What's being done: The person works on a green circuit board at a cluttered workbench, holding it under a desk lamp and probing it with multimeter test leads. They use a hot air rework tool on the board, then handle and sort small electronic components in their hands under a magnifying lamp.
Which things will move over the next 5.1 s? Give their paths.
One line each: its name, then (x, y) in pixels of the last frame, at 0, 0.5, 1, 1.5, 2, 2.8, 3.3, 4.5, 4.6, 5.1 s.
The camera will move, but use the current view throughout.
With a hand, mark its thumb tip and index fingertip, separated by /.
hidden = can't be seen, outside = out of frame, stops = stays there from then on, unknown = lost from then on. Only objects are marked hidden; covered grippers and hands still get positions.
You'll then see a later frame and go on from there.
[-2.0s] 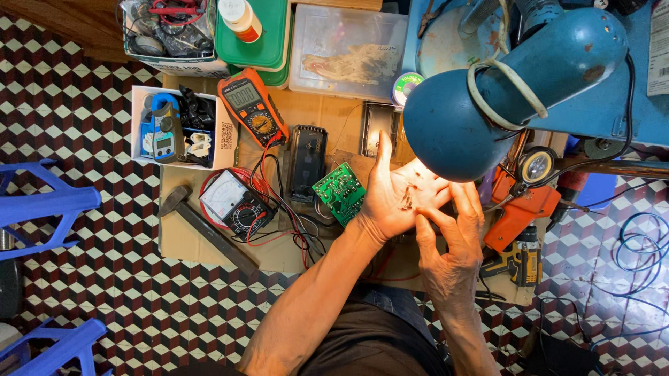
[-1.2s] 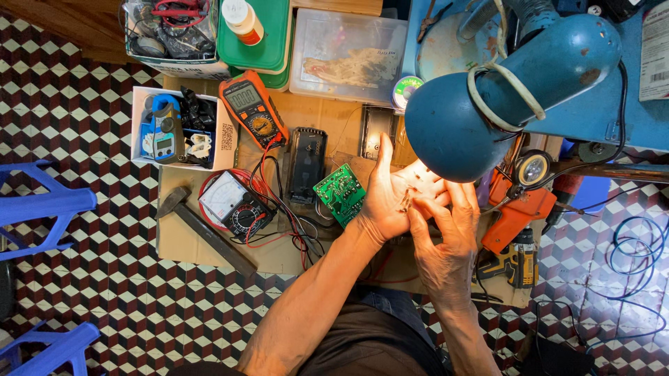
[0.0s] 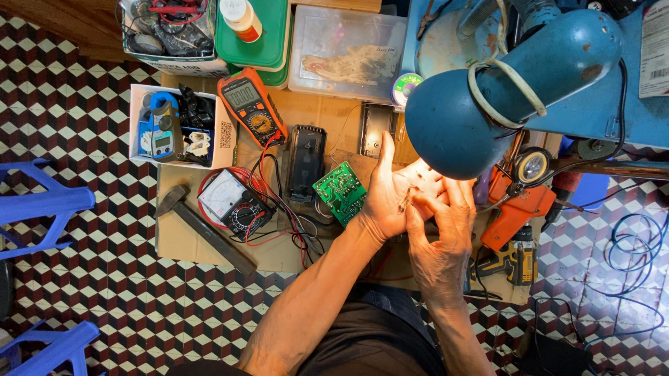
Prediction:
right hand: (409, 210)/(418, 197) (416, 215)/(427, 210) (408, 217)/(411, 201) (412, 217)/(416, 209) (417, 208)/(423, 198) (430, 184)/(435, 172) (420, 179)/(424, 172) (417, 188)/(418, 180) (418, 187)/(418, 182) (440, 188)/(432, 183)

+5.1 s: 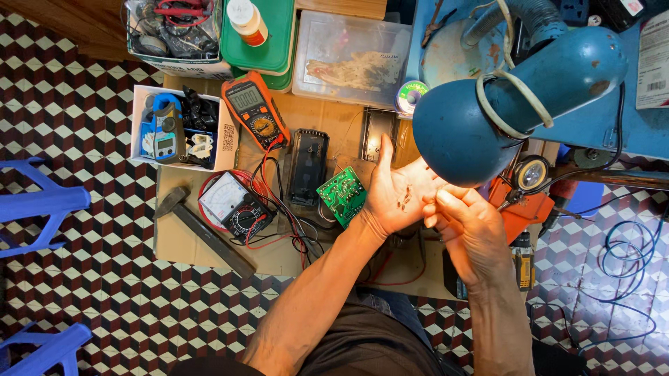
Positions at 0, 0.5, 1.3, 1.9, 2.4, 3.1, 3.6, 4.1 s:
bunch of small dark electronic components: (403, 200) (407, 198) (409, 199) (412, 210) (409, 208) hidden hidden hidden
tiny electronic component with wire leads: hidden hidden hidden hidden (443, 188) (440, 196) (464, 209) hidden
left hand: (380, 132)/(456, 141) (381, 130)/(458, 138) (384, 129)/(460, 136) (393, 135)/(466, 149) (392, 131)/(469, 140) (377, 135)/(386, 149) (375, 101)/(381, 100) (493, 167)/(499, 163)
right hand: (446, 195)/(437, 190) (458, 189)/(443, 193) (434, 200)/(425, 195) (422, 193)/(423, 190) (449, 193)/(442, 193) (450, 197)/(447, 207) (474, 217)/(465, 219) (521, 237)/(515, 246)

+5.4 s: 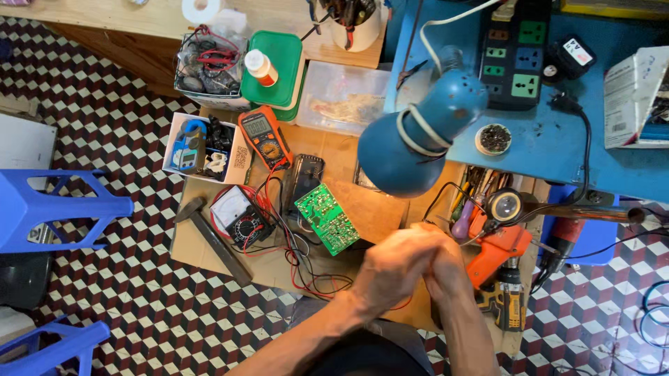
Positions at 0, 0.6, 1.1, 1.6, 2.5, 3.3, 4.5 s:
tiny electronic component with wire leads: hidden (351, 209) (358, 195) (363, 197) (352, 189) (357, 188) (366, 182)
left hand: (427, 248)/(437, 234) (341, 206)/(351, 205) (350, 191)/(356, 193) (353, 198)/(360, 194) (336, 181)/(344, 189) (347, 178)/(350, 186) (355, 186)/(363, 183)
right hand: (431, 227)/(423, 227) (356, 212)/(352, 217) (365, 201)/(359, 206) (369, 202)/(364, 208) (354, 212)/(350, 200) (366, 195)/(369, 183) (372, 184)/(366, 180)

